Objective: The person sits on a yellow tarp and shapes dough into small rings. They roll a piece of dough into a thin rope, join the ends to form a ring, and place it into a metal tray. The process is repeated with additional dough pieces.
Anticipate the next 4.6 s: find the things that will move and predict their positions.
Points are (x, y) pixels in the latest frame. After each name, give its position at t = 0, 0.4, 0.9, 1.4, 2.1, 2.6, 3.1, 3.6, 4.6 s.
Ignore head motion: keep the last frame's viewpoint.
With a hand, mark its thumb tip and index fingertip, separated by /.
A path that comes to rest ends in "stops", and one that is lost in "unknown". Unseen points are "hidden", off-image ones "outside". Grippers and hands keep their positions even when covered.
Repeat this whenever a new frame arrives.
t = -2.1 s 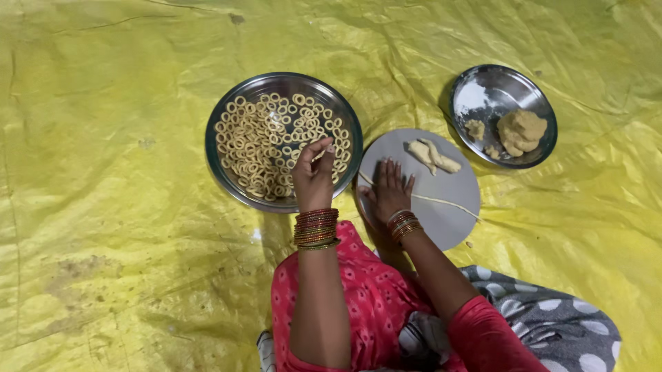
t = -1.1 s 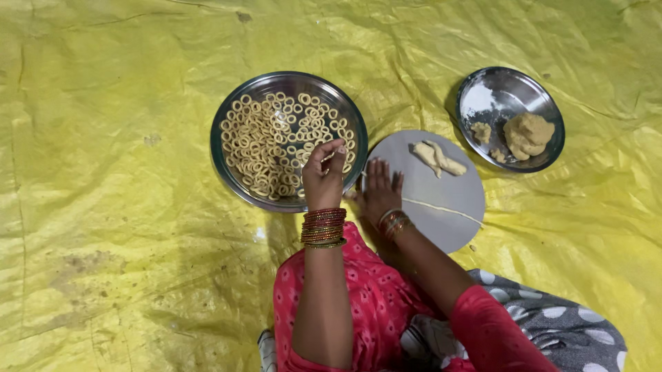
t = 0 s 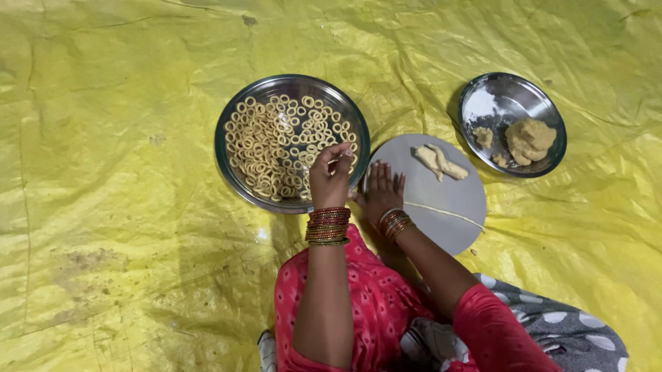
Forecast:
thin dough rope: (424, 207) (425, 209) (432, 216) (421, 212) (448, 216) (437, 213) (450, 214) (410, 211) (444, 216)
left hand: (348, 155)/(349, 147) (350, 155)/(351, 147) (362, 167)/(362, 161) (364, 168)/(367, 161) (382, 194)/(387, 188) (380, 184)/(382, 175) (395, 186)/(401, 171) (383, 188)/(378, 172) (377, 188)/(376, 172)
right hand: (351, 199)/(373, 169) (365, 193)/(383, 168) (398, 181)/(396, 165) (368, 200)/(373, 190) (408, 189)/(401, 192) (387, 199)/(381, 194) (399, 193)/(391, 191) (408, 184)/(402, 183) (404, 185)/(408, 181)

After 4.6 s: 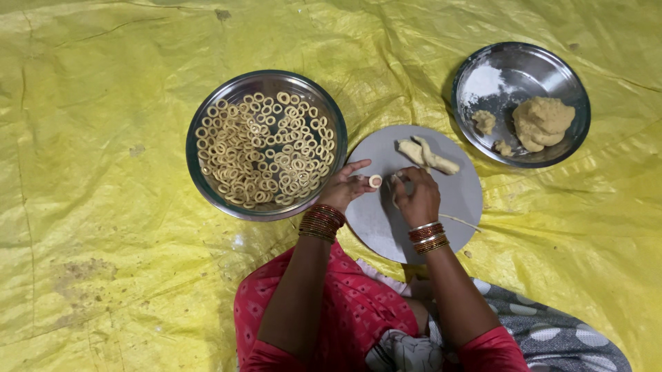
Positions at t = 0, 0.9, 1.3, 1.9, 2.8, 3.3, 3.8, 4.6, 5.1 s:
thin dough rope: (443, 216) (437, 212) (395, 198) (384, 186) (441, 210) (400, 201) (399, 201) (440, 209) (430, 205)
left hand: (366, 184)/(368, 165) (372, 183)/(376, 192) (367, 185)/(372, 181) (366, 177)/(366, 165) (371, 185)/(385, 167) (371, 179)/(366, 161) (371, 182)/(368, 165) (341, 166)/(332, 160) (369, 180)/(373, 184)
right hand: (396, 180)/(401, 175) (379, 193)/(380, 181) (394, 188)/(391, 174) (383, 192)/(382, 185) (386, 189)/(377, 190) (401, 184)/(392, 177) (396, 186)/(390, 180) (392, 183)/(390, 170) (380, 191)/(386, 161)

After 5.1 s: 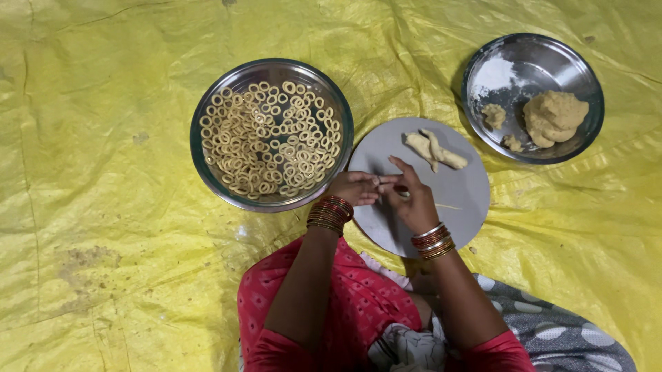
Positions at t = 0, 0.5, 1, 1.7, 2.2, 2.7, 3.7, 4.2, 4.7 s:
thin dough rope: (439, 204) (393, 185) (391, 184) (390, 181) (396, 177) hidden hidden hidden hidden
small dough ring: hidden hidden hidden (374, 179) (377, 175) (382, 176) (385, 187) stops
left hand: (376, 177)/(379, 181) (373, 176)/(376, 171) (380, 170)/(381, 151) (370, 181)/(379, 160) (378, 178)/(377, 164) (381, 177)/(387, 166) (382, 191)/(384, 170) (375, 179)/(380, 163) (377, 176)/(377, 167)
right hand: (387, 189)/(393, 158) (389, 193)/(388, 180) (387, 188)/(383, 180) (395, 183)/(388, 179) (396, 185)/(399, 163) (396, 175)/(386, 169) (393, 182)/(381, 176) (396, 181)/(385, 173) (393, 182)/(387, 178)

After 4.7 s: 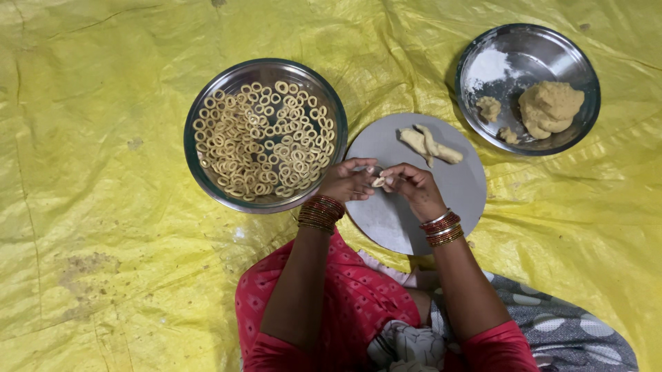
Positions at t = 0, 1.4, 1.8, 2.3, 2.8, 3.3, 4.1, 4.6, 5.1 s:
left hand: (374, 174)/(375, 165) (371, 170)/(368, 160) (336, 157)/(327, 146) (348, 167)/(350, 155) (376, 194)/(379, 177) (371, 177)/(372, 161) (377, 177)/(377, 157) (378, 177)/(389, 160) (370, 187)/(377, 155)
right hand: (391, 179)/(384, 175) (396, 172)/(388, 168) (407, 168)/(401, 163) (391, 185)/(396, 178) (395, 183)/(388, 178) (399, 170)/(392, 174) (390, 179)/(382, 180) stops

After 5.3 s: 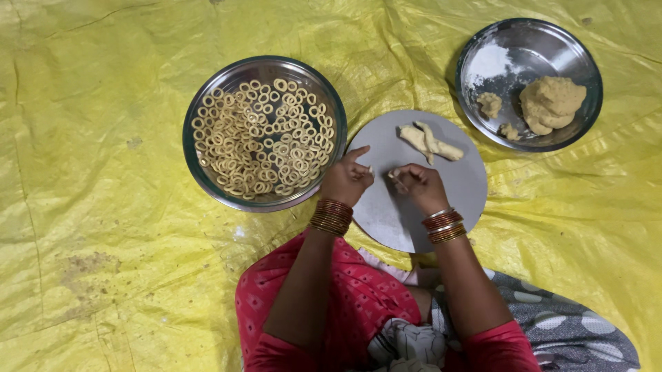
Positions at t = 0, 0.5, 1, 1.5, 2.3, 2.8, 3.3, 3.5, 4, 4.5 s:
small dough ring: (369, 172) (381, 169) (382, 176) (376, 176) (382, 168) (381, 175) (383, 177) (384, 180) stops
left hand: (372, 176)/(367, 147) (377, 171)/(375, 151) (374, 167)/(376, 155) (377, 179)/(374, 155) (374, 174)/(372, 156) (373, 175)/(377, 170) (374, 177)/(377, 171) (374, 180)/(377, 175) (374, 183)/(377, 181) (376, 180)/(377, 181)

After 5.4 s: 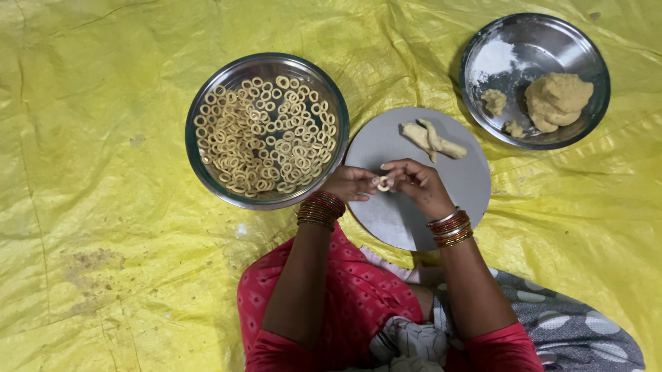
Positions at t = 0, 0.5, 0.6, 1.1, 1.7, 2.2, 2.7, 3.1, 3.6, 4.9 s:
thin dough rope: hidden hidden hidden hidden (402, 172) (399, 173) (392, 181) (383, 172) (384, 172) (401, 173)
small dough ring: (384, 184) (381, 184) (379, 184) (376, 178) (298, 144) hidden hidden hidden hidden hidden
left hand: (376, 181)/(378, 181) (378, 184)/(376, 184) (378, 187)/(374, 185) (373, 180)/(371, 179) (307, 132)/(295, 136) (368, 170)/(367, 156) (384, 182)/(385, 175) (369, 169)/(376, 160) (380, 171)/(385, 154) (378, 166)/(373, 147)
right hand: (395, 183)/(385, 168) (404, 174)/(394, 164) (406, 172)/(398, 162) (406, 172)/(399, 162) (417, 166)/(411, 157) (407, 176)/(406, 171) (397, 178)/(389, 178) (384, 188)/(378, 179) (394, 181)/(384, 177) (407, 183)/(404, 166)

